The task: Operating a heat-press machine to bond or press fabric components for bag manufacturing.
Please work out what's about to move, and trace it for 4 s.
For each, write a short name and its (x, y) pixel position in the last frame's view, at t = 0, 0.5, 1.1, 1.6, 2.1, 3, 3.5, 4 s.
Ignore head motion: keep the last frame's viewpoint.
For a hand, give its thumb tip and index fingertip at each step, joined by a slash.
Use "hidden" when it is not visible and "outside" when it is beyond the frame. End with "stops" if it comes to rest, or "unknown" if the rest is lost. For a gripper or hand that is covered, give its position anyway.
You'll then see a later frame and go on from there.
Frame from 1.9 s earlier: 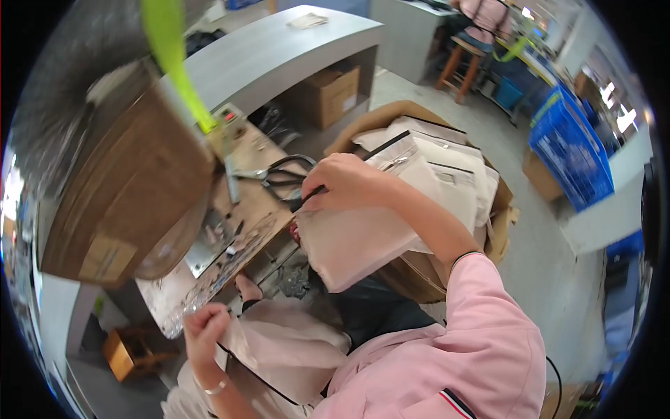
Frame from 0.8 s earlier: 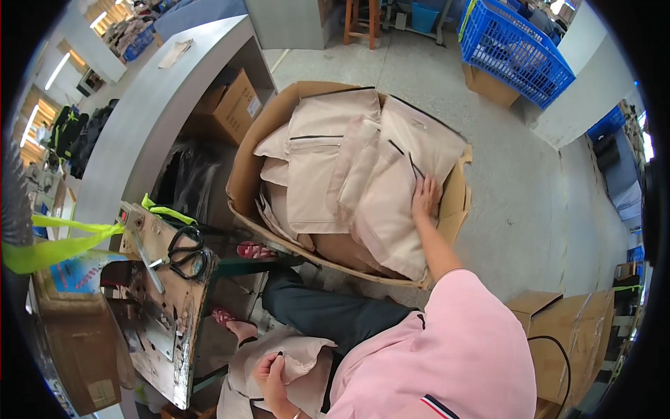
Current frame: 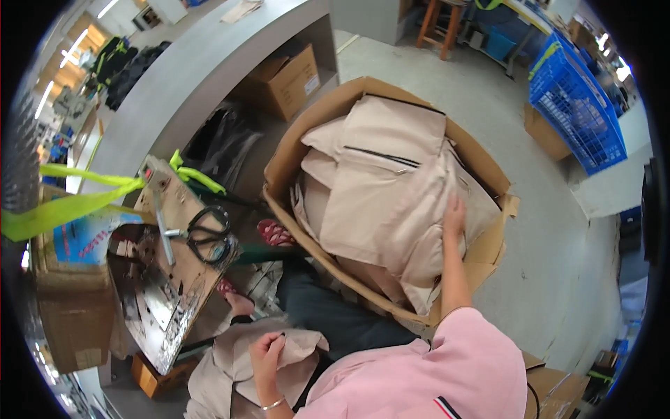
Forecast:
beige fabric panel with black trim: (431, 251) (433, 238) hidden hidden hidden hidden hidden hidden
beige fabric panel with black trim: (295, 356) (278, 348) (271, 380) (191, 378) (195, 361) (174, 332) (176, 332) (232, 283)
beige fabric panel with black trim: hidden hidden hidden outside (174, 414) (161, 387) (159, 386) (177, 404)
left hand: (282, 337)/(284, 337) (270, 325)/(269, 319) (252, 388)/(237, 380) (246, 390)/(240, 378) (179, 332)/(179, 328) (156, 311)/(156, 302) (155, 312)/(154, 303) (175, 327)/(172, 321)
right hand: (450, 197)/(458, 195) (362, 250)/(357, 226) (291, 332)/(292, 326) (227, 352)/(193, 301) (190, 326)/(180, 312) (163, 297)/(155, 288) (162, 292)/(157, 279) (221, 209)/(216, 197)

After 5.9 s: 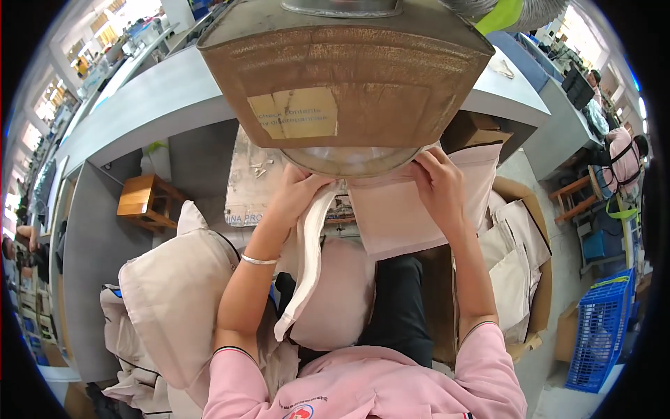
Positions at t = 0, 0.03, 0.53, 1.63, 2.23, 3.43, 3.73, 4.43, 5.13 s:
beige fabric panel with black trim: (414, 209) (413, 210) (414, 209) (507, 235) stops
beige fabric panel with black trim: (307, 257) (306, 257) (304, 254) (315, 357) (254, 376) (404, 363) (430, 385) (417, 338) (377, 246)
beige fabric panel with black trim: hidden hidden hidden hidden hidden (275, 390) (322, 393) (335, 344) (310, 301)
left hand: (335, 175)/(339, 170) (335, 174)/(339, 169) (325, 163)/(329, 158) (277, 290)/(268, 259) (167, 297)/(170, 278) (297, 346)/(303, 338) (371, 353)/(380, 347) (368, 282)/(374, 274) (335, 219)/(343, 208)
right hand: (412, 166)/(411, 159) (411, 165)/(411, 158) (415, 160)/(414, 151) (350, 331)/(320, 322) (325, 365)/(284, 370) (475, 326)/(461, 309) (470, 369)/(409, 292) (404, 338)/(395, 317) (374, 229)/(367, 219)

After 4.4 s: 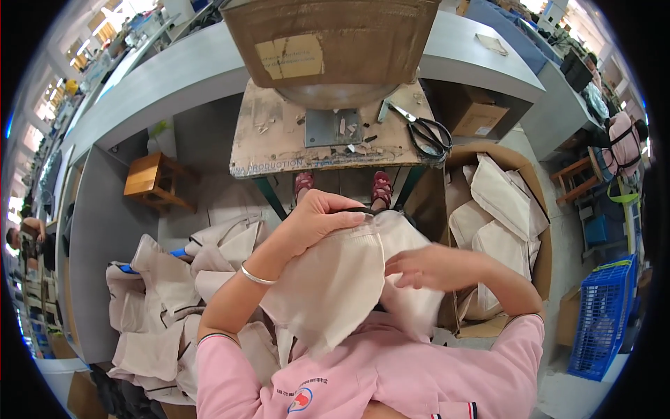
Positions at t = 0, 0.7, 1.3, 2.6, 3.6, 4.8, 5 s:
beige fabric panel with black trim: (410, 274) (373, 196) (396, 184) (520, 216) (501, 213) stops
beige fabric panel with black trim: (330, 283) (311, 252) (320, 226) (333, 258) (397, 234) (401, 183) (402, 182)
beige fabric panel with black trim: hidden hidden hidden hidden (315, 267) (298, 171) (302, 172)
left hand: (361, 217)/(367, 212) (327, 156)/(336, 149) (328, 136)/(332, 128) (358, 193)/(350, 183) (340, 216)/(343, 204) (324, 118)/(326, 113) (308, 107)/(308, 100)
right hand: (398, 277)/(389, 259) (365, 171)/(359, 163) (357, 131)/(356, 119) (517, 139)/(522, 134) (380, 193)/(380, 184) (371, 119)/(368, 112) (382, 117)/(380, 109)

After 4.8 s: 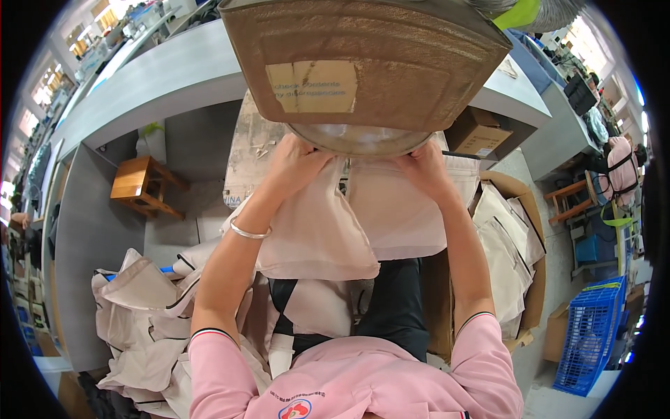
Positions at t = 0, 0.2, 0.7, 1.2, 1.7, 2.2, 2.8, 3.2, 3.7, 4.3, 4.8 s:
beige fabric panel with black trim: (403, 209) (404, 209) (508, 256) (504, 265) (504, 265) (504, 265) (504, 265) (504, 265) hidden hidden hidden
beige fabric panel with black trim: (311, 230) (317, 229) (343, 258) (437, 265) (423, 213) (415, 205) (417, 202) (520, 215) (507, 266) stops
beige fabric panel with black trim: hidden hidden (210, 299) (246, 300) (313, 251) (316, 217) (319, 229) (322, 239) (424, 261) (450, 201) (444, 191)
beige fabric panel with black trim: hidden hidden hidden hidden hidden hidden hidden hidden (280, 348) (354, 285) (343, 260)
left hand: (335, 148)/(336, 140) (316, 132)/(316, 123) (377, 202)/(374, 201) (375, 275)/(366, 235) (339, 202)/(341, 195) (339, 154)/(343, 148) (332, 143)/(331, 132) (317, 169)/(320, 169) (411, 233)/(406, 221) (350, 209)/(347, 201) (341, 165)/(339, 147)
right hand: (386, 152)/(382, 142) (398, 149)/(395, 140) (499, 184)/(500, 170) (383, 253)/(371, 235) (410, 178)/(410, 174) (405, 148)/(402, 139) (411, 147)/(410, 138) (530, 158)/(532, 152) (336, 256)/(330, 247) (416, 176)/(414, 172) (407, 149)/(405, 139)

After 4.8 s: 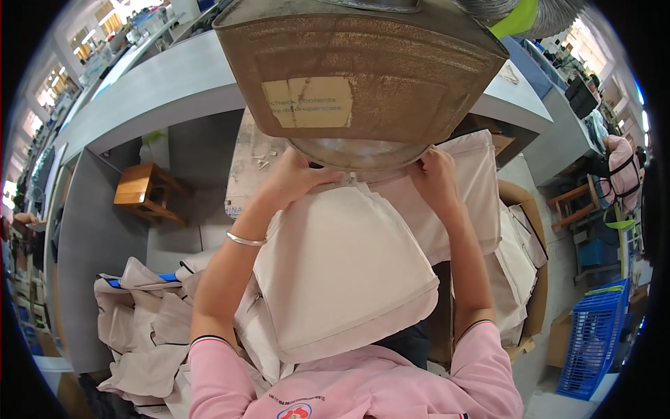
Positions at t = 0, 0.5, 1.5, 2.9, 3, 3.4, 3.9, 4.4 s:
beige fabric panel with black trim: (445, 201) (448, 200) (504, 265) (504, 265) (504, 265) (504, 265) (504, 265) hidden
beige fabric panel with black trim: (343, 270) (348, 258) (418, 261) (416, 217) (417, 216) (420, 215) (514, 228) (495, 267)
beige fabric panel with black trim: hidden hidden (289, 361) (274, 225) (275, 220) (281, 210) (266, 289) (349, 320)
left hand: (341, 176)/(340, 157) (334, 167)/(333, 157) (364, 245)/(368, 250) (337, 174)/(339, 178) (337, 170)/(339, 174) (340, 159)/(341, 157) (359, 200)/(363, 201) (431, 290)/(437, 257)
right hand: (408, 159)/(405, 149) (424, 154)/(424, 146) (381, 268)/(381, 260) (418, 171)/(419, 159) (414, 167)/(418, 156) (415, 160)/(420, 149) (525, 182)/(528, 172) (367, 320)/(371, 316)

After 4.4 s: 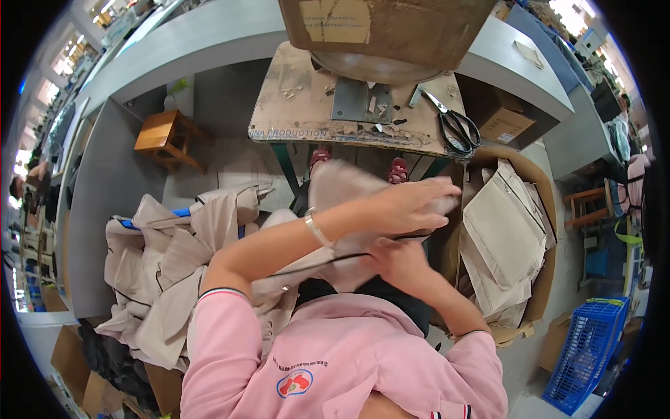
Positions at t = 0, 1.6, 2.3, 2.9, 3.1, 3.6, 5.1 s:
beige fabric panel with black trim: (356, 197) (423, 152) (529, 198) (504, 226) stops
beige fabric panel with black trim: (314, 272) (337, 145) (374, 158) (411, 193) (424, 203) (451, 192) (429, 278)
beige fabric panel with black trim: hidden (276, 266) (276, 266) (276, 266) (306, 266) (316, 260) (334, 217)
left hand: (439, 226)/(447, 196) (350, 99)/(358, 100) (395, 130)/(397, 135) (384, 173)/(387, 160) (367, 216)/(365, 201) (368, 204)/(371, 198) (131, 302)/(122, 304)
right hand: (373, 257)/(378, 253) (414, 102)/(414, 97) (556, 156)/(560, 149) (384, 190)/(383, 181) (417, 179)/(421, 170) (440, 196)/(440, 192) (438, 266)/(440, 261)

